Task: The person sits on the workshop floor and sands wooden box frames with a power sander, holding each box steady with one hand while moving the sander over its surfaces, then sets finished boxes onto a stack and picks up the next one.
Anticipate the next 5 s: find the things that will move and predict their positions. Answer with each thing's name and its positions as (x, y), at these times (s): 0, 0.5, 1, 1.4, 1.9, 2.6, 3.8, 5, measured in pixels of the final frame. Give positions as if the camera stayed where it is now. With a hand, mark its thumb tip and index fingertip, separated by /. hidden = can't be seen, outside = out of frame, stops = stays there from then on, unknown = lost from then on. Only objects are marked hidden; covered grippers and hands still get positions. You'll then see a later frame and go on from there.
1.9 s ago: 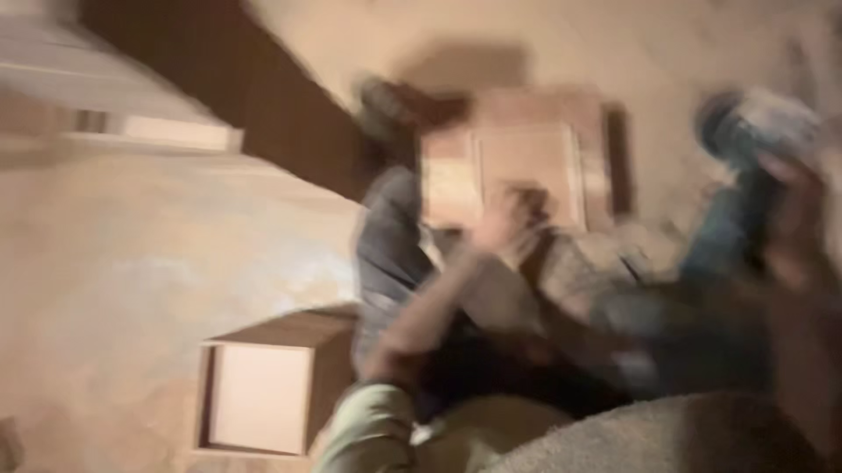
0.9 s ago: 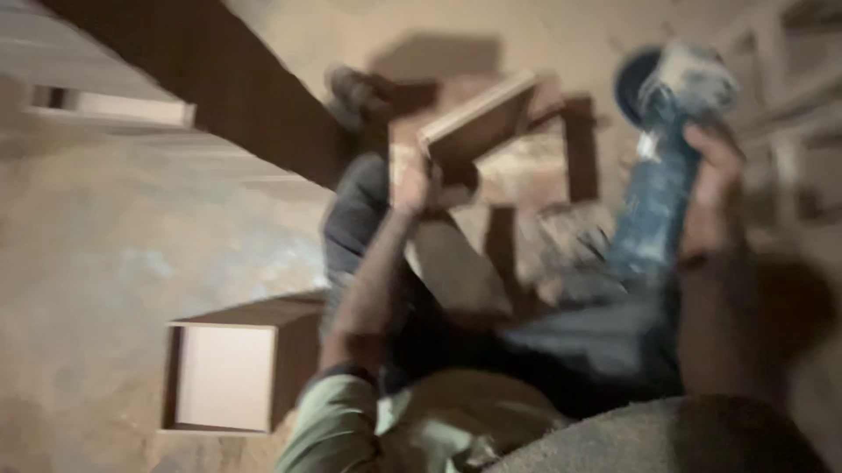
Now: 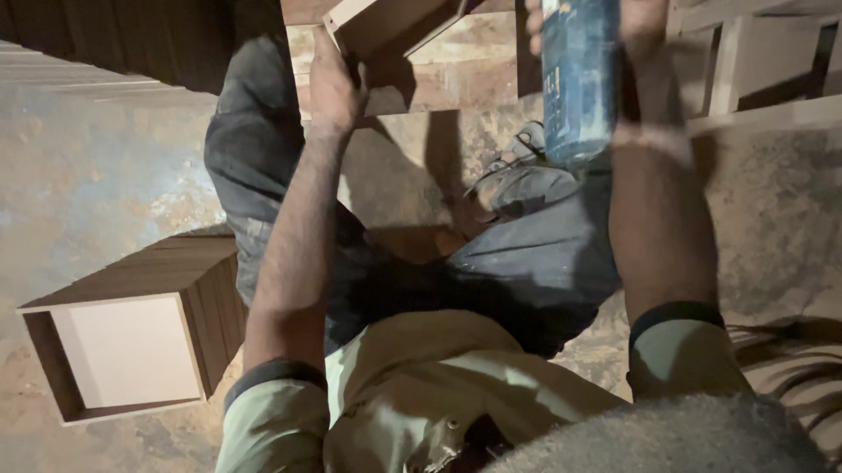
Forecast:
blue power sander: (580, 46) (542, 52) (442, 58) outside outside (544, 29) (435, 21) (415, 25)
shallow wooden box frame: (395, 20) (405, 15) (374, 30) outside (382, 8) (410, 25) (381, 38) (374, 39)
left hand: (358, 62)/(334, 30) (366, 58)/(335, 22) (364, 45)/(320, 4) (340, 12)/outside (366, 31)/(372, 52) (361, 59)/(345, 47) (358, 44)/(347, 32) (356, 42)/(344, 28)
right hand: outside/(548, 1) outside (454, 51)/(426, 60) outside outside (563, 7)/(529, 1) outside outside

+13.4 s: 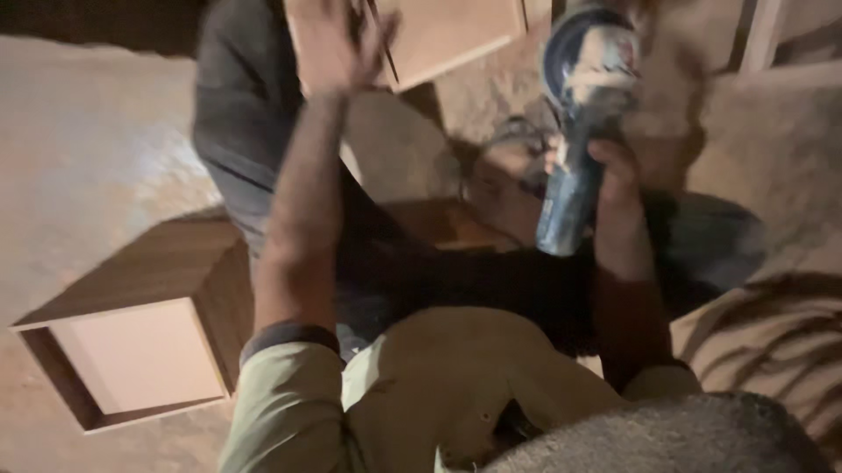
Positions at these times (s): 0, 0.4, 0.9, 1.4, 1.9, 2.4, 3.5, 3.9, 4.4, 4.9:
blue power sander: (585, 129) outside outside (715, 26) (732, 60) outside outside (729, 18) outside outside
shallow wooden box frame: (445, 24) outside outside outside outside outside outside outside outside outside
left hand: (368, 33)/(365, 12) (389, 61)/(399, 38) outside outside (372, 5)/outside (397, 36)/outside outside outside outside outside
right hand: (601, 149)/(568, 139) outside outside outside (815, 41)/outside outside outside outside outside outside

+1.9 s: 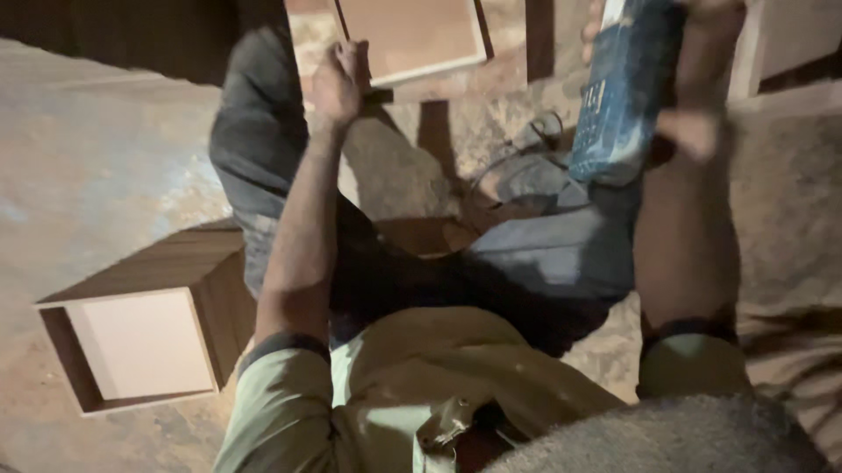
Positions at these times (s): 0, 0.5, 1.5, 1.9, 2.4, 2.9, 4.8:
blue power sander: (629, 66) (632, 4) (646, 13) (620, 30) (597, 1) outside outside
shallow wooden box frame: (408, 26) outside outside outside outside outside hidden
left hand: (356, 43)/(338, 33) (371, 66)/(375, 25) outside outside outside outside unknown
right hand: (689, 44)/outside outside outside (658, 0)/outside outside outside outside

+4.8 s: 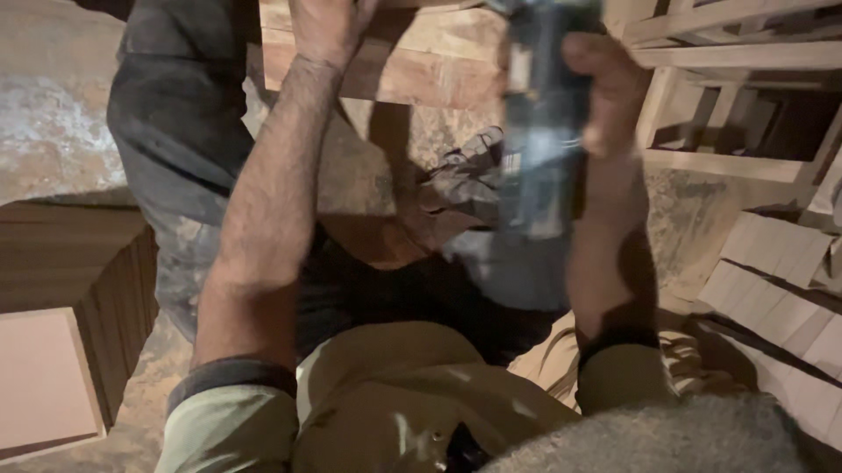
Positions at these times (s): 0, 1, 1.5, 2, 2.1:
blue power sander: (546, 92) (631, 58) (663, 45) (649, 27) (650, 29)
shallow wooden box frame: hidden (442, 17) (282, 210) (276, 225) (278, 225)

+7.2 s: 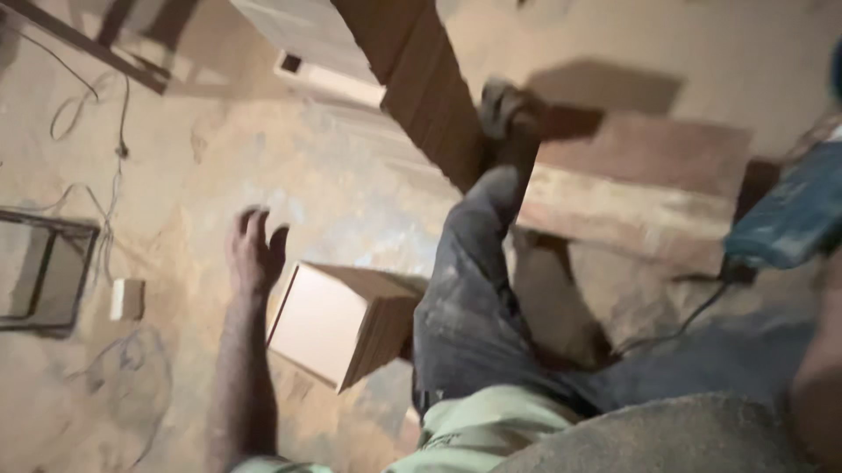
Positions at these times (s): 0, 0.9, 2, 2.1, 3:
blue power sander: (803, 197) outside outside outside (818, 259)
shallow wooden box frame: hidden outside hidden hidden (649, 180)
left hand: (284, 229)/(266, 213) outside unknown
right hand: outside/(789, 157) outside outside outside outside/(795, 225)

